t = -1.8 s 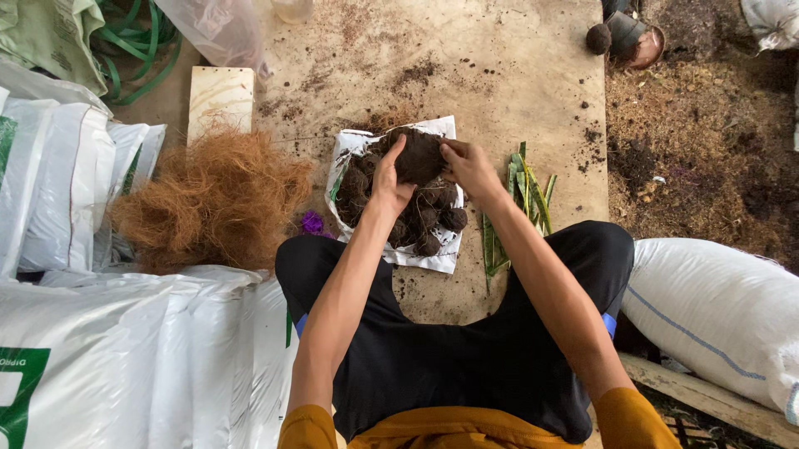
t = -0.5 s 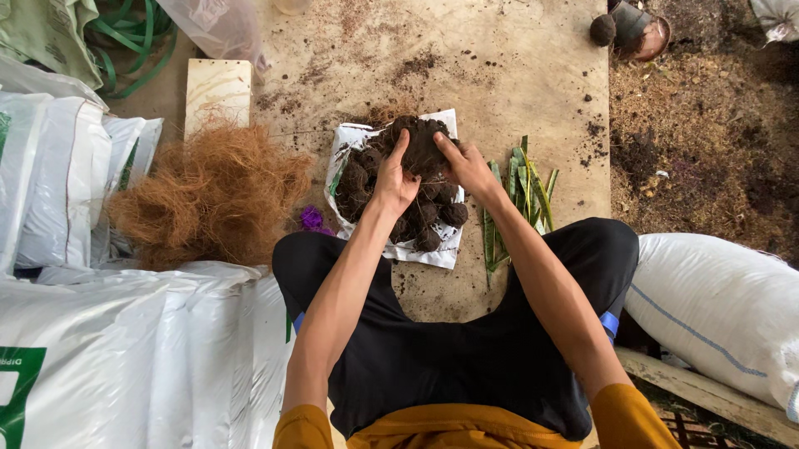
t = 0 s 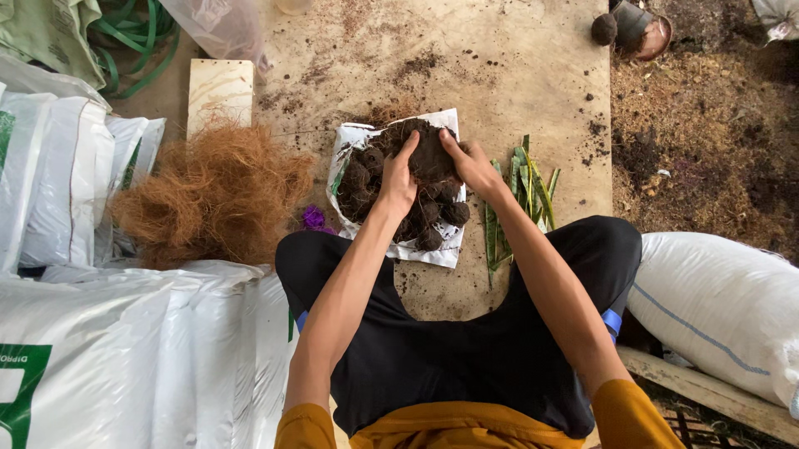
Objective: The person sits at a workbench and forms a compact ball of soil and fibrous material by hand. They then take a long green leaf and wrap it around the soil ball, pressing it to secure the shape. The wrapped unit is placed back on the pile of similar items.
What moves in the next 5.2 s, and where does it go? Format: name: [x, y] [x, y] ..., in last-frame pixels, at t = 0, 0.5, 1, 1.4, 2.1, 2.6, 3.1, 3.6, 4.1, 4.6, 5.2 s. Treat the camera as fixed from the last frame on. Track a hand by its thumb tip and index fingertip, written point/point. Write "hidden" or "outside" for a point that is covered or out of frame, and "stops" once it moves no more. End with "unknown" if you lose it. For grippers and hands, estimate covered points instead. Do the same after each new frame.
large dark soil clump: [429, 153] [430, 160] [436, 162] [425, 176] [439, 175] [435, 160] [439, 158] [441, 164] [442, 162] [428, 167] [425, 168]
left hand: [416, 139]/[424, 142] [424, 142]/[420, 143] [412, 131]/[415, 143] [410, 134]/[398, 172] [426, 140]/[429, 165] [402, 132]/[408, 158] [426, 142]/[418, 170] [435, 160]/[438, 177] [423, 155]/[434, 172] [406, 138]/[409, 148] [413, 135]/[416, 156]
right hand: [447, 136]/[450, 167] [442, 141]/[448, 167] [448, 135]/[452, 153] [435, 153]/[445, 178] [440, 149]/[443, 170] [457, 128]/[456, 135] [452, 142]/[455, 145] [446, 151]/[443, 158] [443, 150]/[443, 154] [432, 158]/[442, 167] [432, 172]/[443, 159]

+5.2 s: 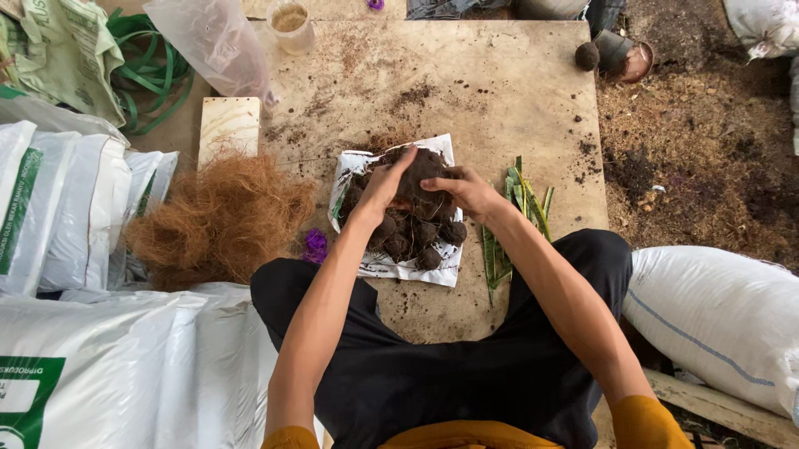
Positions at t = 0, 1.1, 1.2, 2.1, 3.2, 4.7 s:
large dark soil clump: [422, 181] [422, 185] [423, 186] [430, 192] [434, 195] [433, 187]
left hand: [408, 151]/[413, 170] [418, 158]/[412, 171] [416, 157]/[415, 170] [427, 163]/[425, 177] [426, 158]/[420, 192] [396, 165]/[413, 196]
right hand: [428, 184]/[439, 173] [426, 176]/[442, 179] [429, 171]/[443, 188] [439, 160]/[445, 187] [438, 152]/[450, 186] [450, 143]/[444, 180]

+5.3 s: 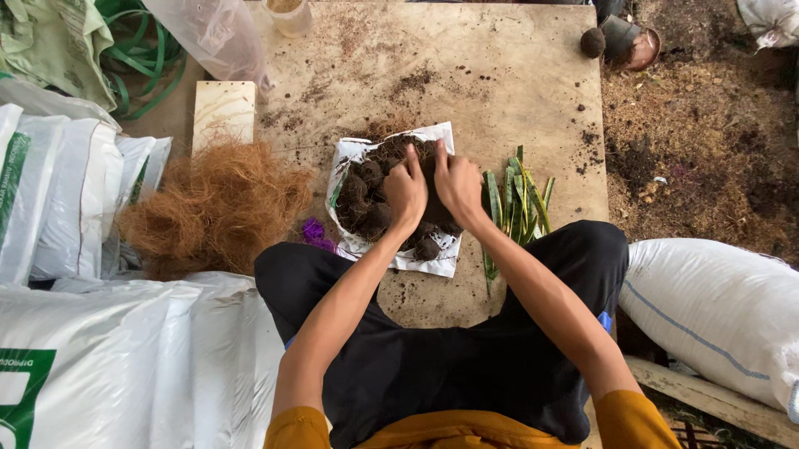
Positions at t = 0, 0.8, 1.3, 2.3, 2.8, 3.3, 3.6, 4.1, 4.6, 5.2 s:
left hand: [411, 149]/[422, 183] [392, 142]/[408, 170] [421, 148]/[419, 180] [418, 145]/[421, 168] [414, 143]/[422, 181] [428, 152]/[417, 187] [426, 154]/[420, 193] [421, 156]/[417, 194] [423, 154]/[419, 193] [415, 147]/[420, 182]
right hand: [440, 143]/[441, 179] [470, 133]/[451, 152] [446, 143]/[457, 182] [449, 133]/[453, 171] [432, 144]/[451, 158] [437, 146]/[441, 165] [443, 142]/[457, 172] [434, 151]/[446, 176] [445, 144]/[457, 180] [449, 139]/[447, 175]

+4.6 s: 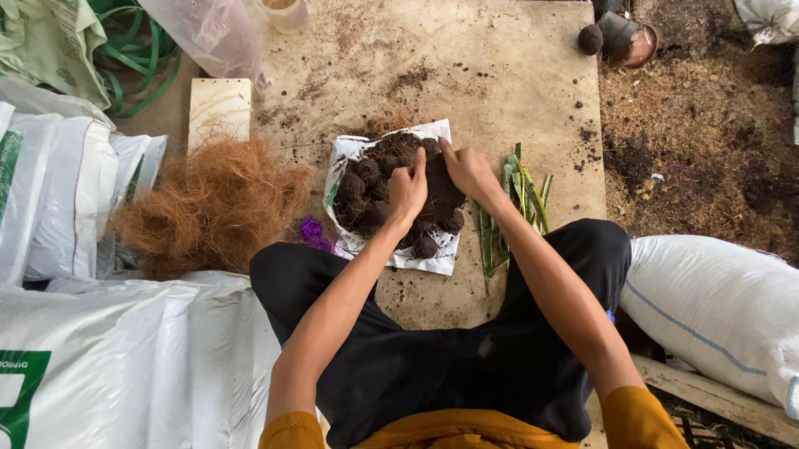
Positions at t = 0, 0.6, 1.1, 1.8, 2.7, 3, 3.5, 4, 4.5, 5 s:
large dark soil clump: [439, 186] [434, 177] [434, 181] [426, 173] [425, 167] [421, 163] [419, 163] [417, 159] [417, 170] [447, 170]
left hand: [421, 152]/[417, 191] [414, 145]/[418, 180] [421, 150]/[430, 161] [381, 159]/[423, 153] [402, 155]/[432, 135] [393, 153]/[418, 139] [388, 158]/[414, 147] [384, 148]/[422, 125] [388, 155]/[418, 137] [422, 151]/[453, 134]
right hand: [443, 142]/[456, 178] [448, 137]/[446, 173] [437, 151]/[437, 167] [436, 141]/[449, 166] [427, 155]/[427, 161] [423, 161]/[430, 169] [422, 168]/[422, 171] [417, 180]/[425, 175] [467, 154]/[440, 167] [492, 161]/[467, 165]

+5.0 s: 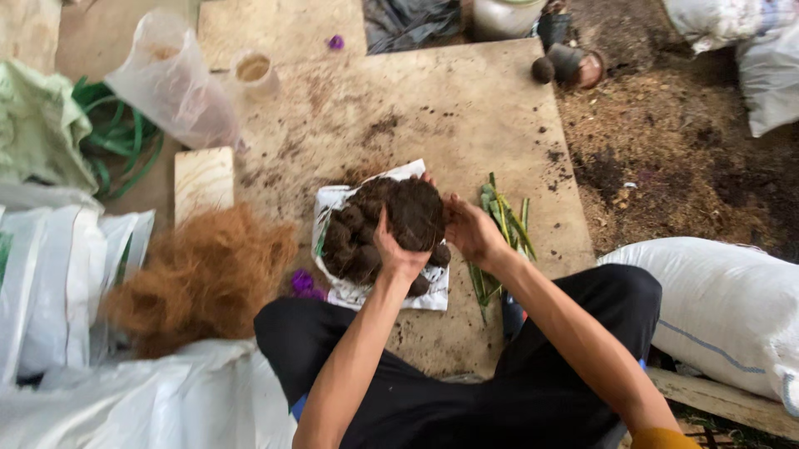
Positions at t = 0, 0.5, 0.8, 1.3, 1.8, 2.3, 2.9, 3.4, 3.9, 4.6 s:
large dark soil clump: [415, 213] [452, 192] [466, 195] [462, 206] [471, 204] [473, 217] [441, 212] [400, 204] [367, 211] [354, 208]
long green leaf: hidden hidden hidden hidden hidden [491, 215] [488, 170] [433, 146] [382, 172] [398, 184]
left hand: [387, 199]/[415, 179] [429, 177]/[459, 164] [444, 178]/[472, 163] [443, 188]/[466, 174] [452, 187]/[476, 175] [455, 202]/[479, 191] [419, 200]/[443, 187] [368, 190]/[398, 173] [328, 201]/[356, 185] [327, 200]/[350, 185]
right hand: [457, 197]/[436, 202] [508, 168]/[488, 165] [504, 184]/[494, 181] [484, 228]/[495, 215] [479, 247]/[497, 233] [493, 225]/[493, 224] [488, 176]/[485, 170] [443, 193]/[442, 158] [426, 190]/[419, 166] [430, 172]/[425, 145]

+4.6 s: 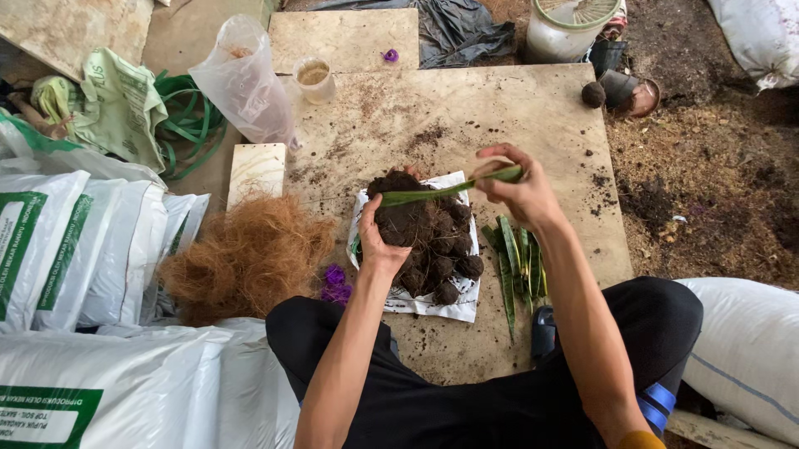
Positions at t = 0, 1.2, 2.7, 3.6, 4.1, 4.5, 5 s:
large dark soil clump: [401, 210] [429, 227] [417, 213] [427, 226] [424, 212] [433, 214] [438, 215]
long green leaf: [447, 191] [425, 163] [411, 156] [393, 182] [416, 142] [403, 160] [410, 170]
left hand: [377, 199]/[399, 188] [431, 223]/[438, 218] [378, 207]/[413, 195] [390, 195]/[422, 202] [396, 198]/[419, 197] [399, 196]/[431, 196] [413, 204]/[427, 203]
right hand: [480, 182]/[478, 155] [425, 183]/[425, 172] [435, 210]/[435, 203] [437, 214]/[436, 208] [442, 208]/[443, 199] [448, 206]/[450, 204] [445, 212]/[444, 209]

